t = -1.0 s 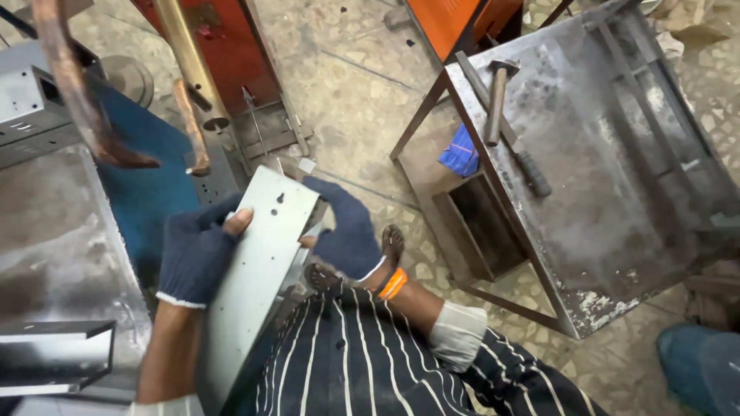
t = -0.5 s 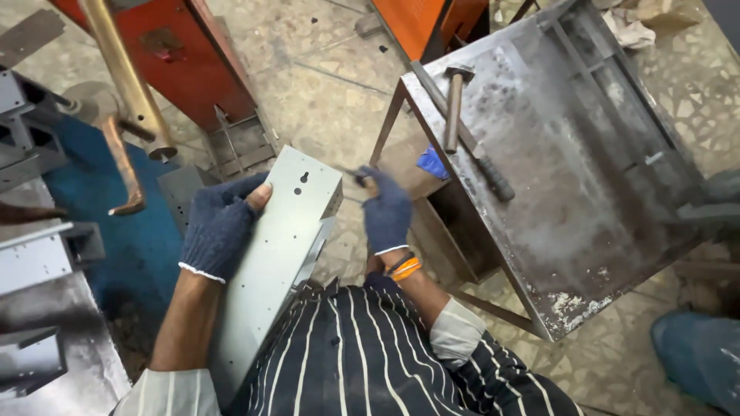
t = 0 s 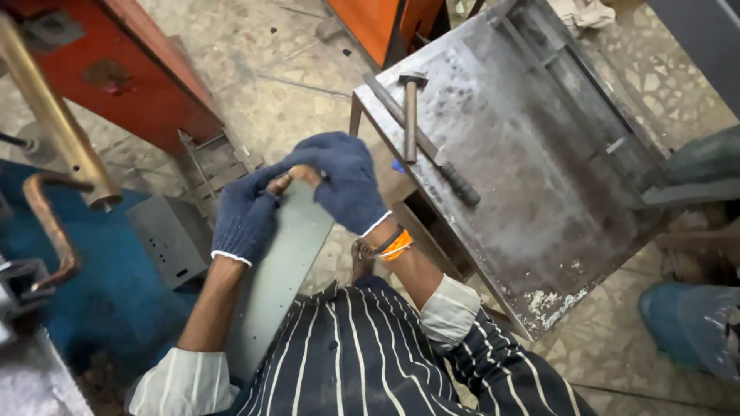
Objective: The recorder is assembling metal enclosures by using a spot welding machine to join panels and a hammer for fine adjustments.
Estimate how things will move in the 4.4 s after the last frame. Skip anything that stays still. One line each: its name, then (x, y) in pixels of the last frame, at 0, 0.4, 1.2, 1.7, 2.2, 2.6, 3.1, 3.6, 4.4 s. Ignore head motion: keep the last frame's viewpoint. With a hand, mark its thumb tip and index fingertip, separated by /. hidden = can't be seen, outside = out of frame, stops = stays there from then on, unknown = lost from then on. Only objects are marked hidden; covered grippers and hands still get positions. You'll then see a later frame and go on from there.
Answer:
long grey metal enclosure: (281, 272) (283, 223) (295, 216) (296, 222) (288, 227) (281, 238) (277, 243) (246, 274) (135, 396)
wooden-handled hammer: (410, 116) (408, 124) (362, 202) (341, 212) (351, 213) (349, 192) (363, 179) (396, 111) (327, 154)
left hand: (285, 182)/(286, 169) (265, 143)/(266, 147) (273, 137)/(268, 135) (272, 147)/(267, 142) (261, 153)/(256, 148) (257, 159)/(252, 155) (248, 163)/(244, 163) (206, 202)/(205, 200) (98, 318)/(101, 312)
right hand: (295, 169)/(295, 159) (393, 162)/(415, 142) (370, 166)/(351, 181) (337, 184)/(328, 194) (354, 173)/(345, 193) (347, 155)/(338, 176) (353, 146)/(354, 162) (395, 130)/(394, 123) (222, 254)/(201, 238)

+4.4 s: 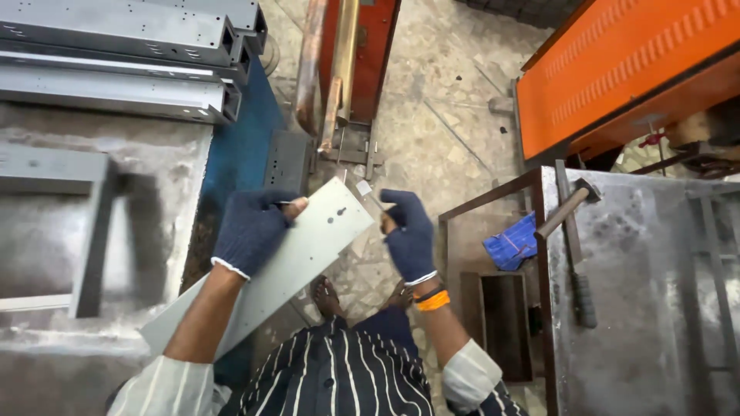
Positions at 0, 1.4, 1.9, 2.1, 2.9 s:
long grey metal enclosure: (277, 275) (256, 199) (246, 206) (241, 208) (205, 170)
left hand: (303, 202)/(297, 198) (267, 124)/(265, 136) (269, 130)/(269, 133) (268, 128)/(266, 131) (274, 109)/(256, 113)
right hand: (386, 218)/(385, 197) (332, 179)/(348, 125) (336, 194)/(345, 132) (337, 190)/(346, 136) (321, 208)/(327, 149)

